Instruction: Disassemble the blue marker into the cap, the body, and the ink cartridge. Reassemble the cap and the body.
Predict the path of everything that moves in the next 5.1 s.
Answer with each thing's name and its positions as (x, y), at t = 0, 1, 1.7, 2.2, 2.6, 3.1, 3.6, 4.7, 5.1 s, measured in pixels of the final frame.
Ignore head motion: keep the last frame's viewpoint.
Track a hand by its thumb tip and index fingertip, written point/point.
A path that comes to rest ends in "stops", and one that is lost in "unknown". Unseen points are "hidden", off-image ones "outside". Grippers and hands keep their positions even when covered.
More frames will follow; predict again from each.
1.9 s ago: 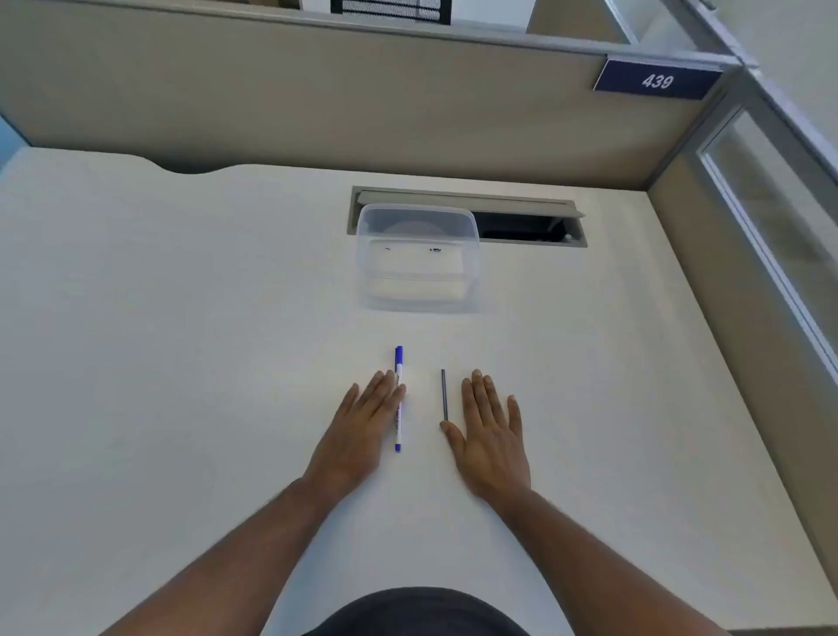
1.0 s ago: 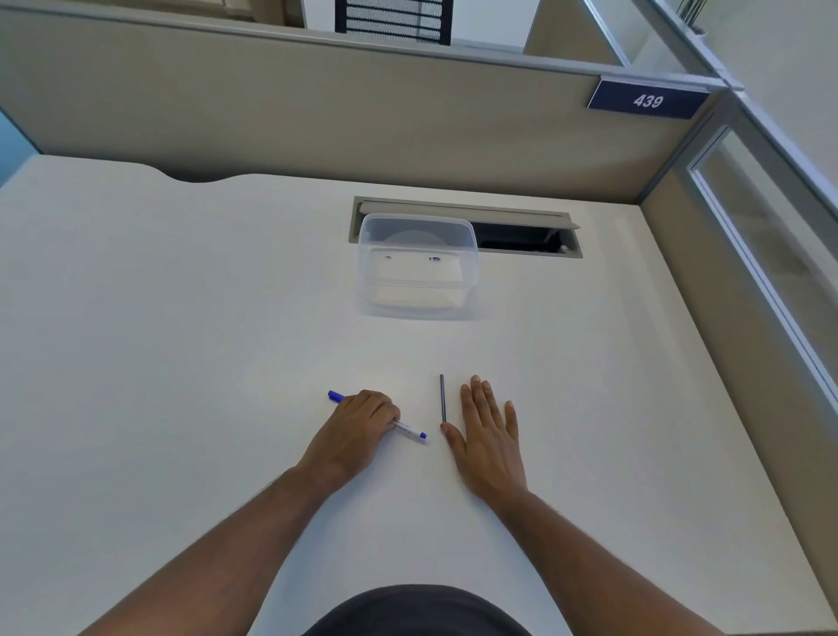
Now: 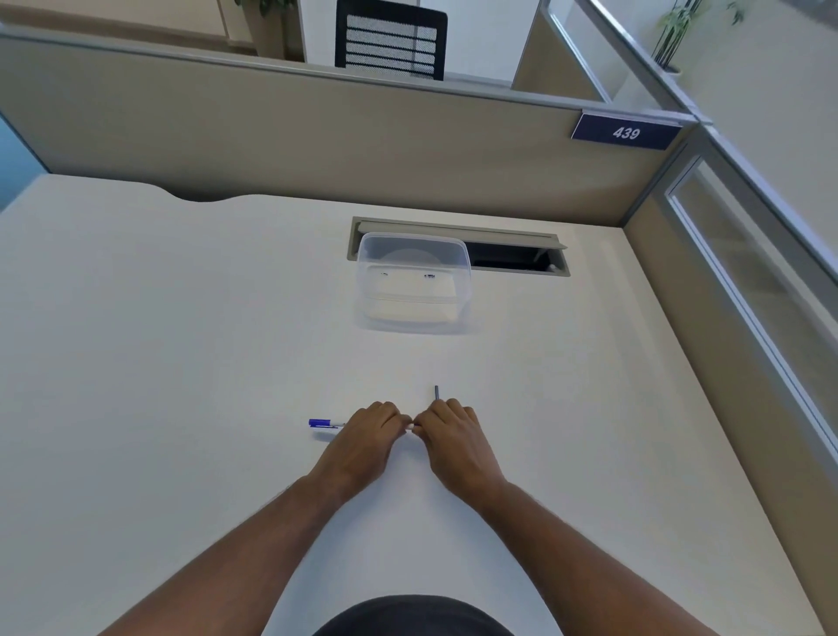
white pen with blue cap: (365, 425) (363, 430) (356, 421) (352, 427) (339, 422) (357, 418) (396, 435) (427, 385) (435, 367)
thin dark ink cartridge: hidden hidden hidden hidden hidden hidden hidden (399, 403) (405, 384)
left hand: (387, 438)/(407, 428) (413, 423)/(402, 432) (397, 415)/(403, 420) (406, 417)/(404, 426) (378, 409)/(390, 386) (389, 399)/(394, 390) (391, 397)/(397, 399) (367, 427)/(360, 391) (366, 427)/(357, 391)
right hand: (420, 429)/(420, 431) (442, 429)/(429, 434) (426, 433)/(421, 418) (421, 422)/(412, 422) (445, 414)/(443, 417) (423, 421)/(430, 419) (406, 438)/(395, 432) (424, 389)/(416, 396) (425, 370)/(419, 370)

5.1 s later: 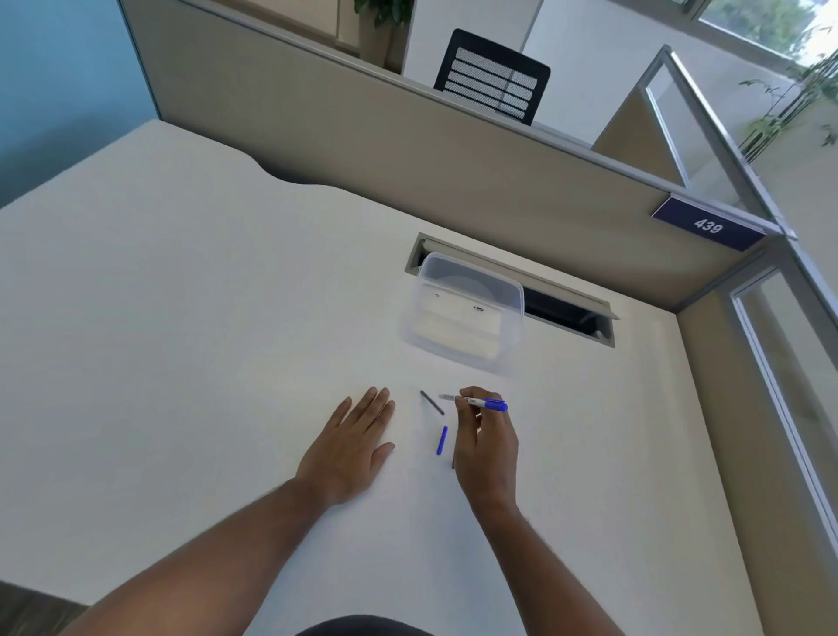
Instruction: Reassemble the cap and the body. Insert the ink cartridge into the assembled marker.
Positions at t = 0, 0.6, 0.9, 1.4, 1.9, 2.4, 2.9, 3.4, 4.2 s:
white pen with blue cap: (474, 401) (465, 421) (446, 427) (431, 438) (416, 447) (408, 444) (401, 436) (396, 433) (394, 432)
thin dark ink cartridge: (477, 434) (477, 434) (477, 434) (477, 434) (477, 434) (477, 434) (484, 439) (493, 440) (494, 437)
left hand: (386, 440)/(385, 401) (389, 438)/(387, 400) (414, 431)/(417, 396) (407, 434)/(408, 387) (399, 448)/(412, 444) (388, 443)/(398, 440) (382, 435)/(391, 432) (377, 433)/(385, 430) (378, 430)/(383, 430)
right hand: (464, 402)/(458, 400) (461, 427)/(452, 416) (445, 435)/(446, 451) (444, 448)/(443, 454) (448, 442)/(450, 446) (466, 424)/(472, 436) (476, 420)/(476, 432) (493, 436)/(497, 428) (494, 435)/(498, 431)

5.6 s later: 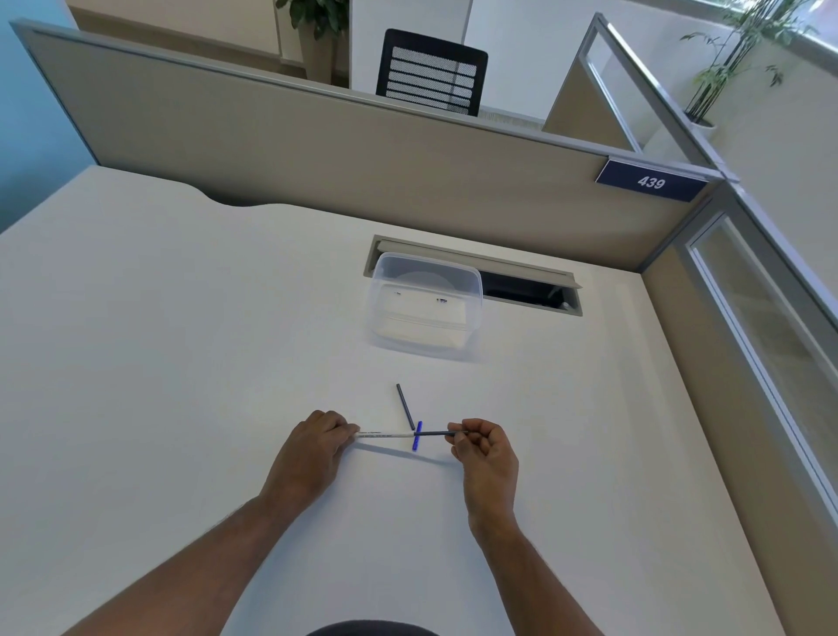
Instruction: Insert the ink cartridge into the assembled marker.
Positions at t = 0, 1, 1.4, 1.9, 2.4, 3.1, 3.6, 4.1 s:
right hand: (460, 442)/(462, 429) (431, 444)/(431, 445) (425, 435)/(431, 444) (446, 444)/(437, 441) (441, 441)/(430, 437) (432, 441)/(426, 433) stops

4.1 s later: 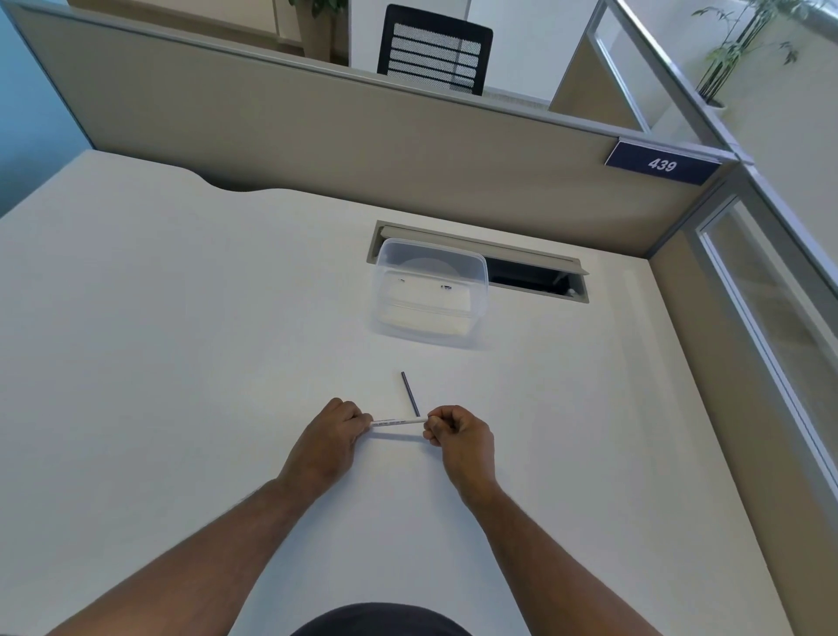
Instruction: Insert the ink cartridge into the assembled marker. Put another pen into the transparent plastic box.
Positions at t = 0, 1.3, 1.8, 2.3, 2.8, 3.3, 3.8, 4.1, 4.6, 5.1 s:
thin dark ink cartridge: (410, 393) (410, 393) (410, 393) (410, 393) (409, 389) (410, 389) (430, 295) (430, 290) (426, 301) (419, 322)
left hand: (355, 430)/(366, 426) (373, 407)/(381, 373) (357, 404)/(350, 370) (354, 408)/(347, 377) stops
right hand: (438, 426)/(429, 423) (393, 444)/(396, 451) (371, 438)/(380, 448) (420, 408)/(427, 400) (413, 397)/(417, 396) (428, 395)/(420, 393) (444, 303)/(440, 295) (451, 286)/(438, 288) (449, 297)/(431, 298) (457, 296)/(437, 294)

